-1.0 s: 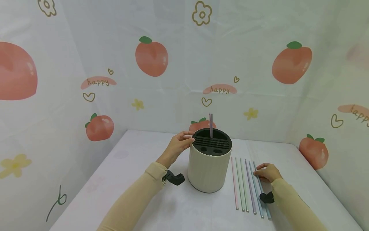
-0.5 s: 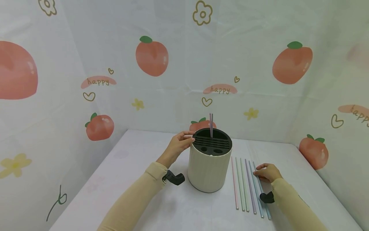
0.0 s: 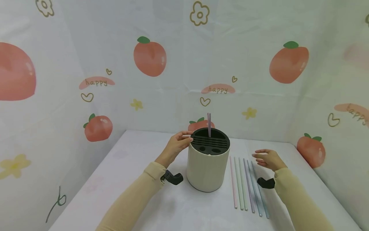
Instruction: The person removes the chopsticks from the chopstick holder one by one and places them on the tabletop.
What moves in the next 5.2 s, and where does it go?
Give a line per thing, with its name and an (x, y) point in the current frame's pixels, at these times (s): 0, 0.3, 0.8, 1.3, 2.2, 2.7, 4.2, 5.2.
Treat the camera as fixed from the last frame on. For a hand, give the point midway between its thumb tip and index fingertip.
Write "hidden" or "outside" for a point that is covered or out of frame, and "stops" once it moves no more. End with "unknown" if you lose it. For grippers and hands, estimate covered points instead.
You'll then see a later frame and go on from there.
purple chopstick: (210, 126) (210, 126) (210, 126) (210, 126) (223, 114) (260, 105) (267, 188) (266, 190)
right hand: (253, 155) (243, 125) (213, 123) (208, 128) (224, 105) (267, 89) (262, 174) (261, 173)

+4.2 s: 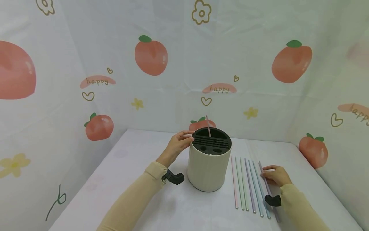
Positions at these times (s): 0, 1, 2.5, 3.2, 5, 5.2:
pink chopstick: (208, 126) (208, 126) (209, 127) (212, 123) (275, 183) (275, 188)
right hand: (263, 174) (262, 173) (207, 126) (209, 124) (269, 170) (269, 174)

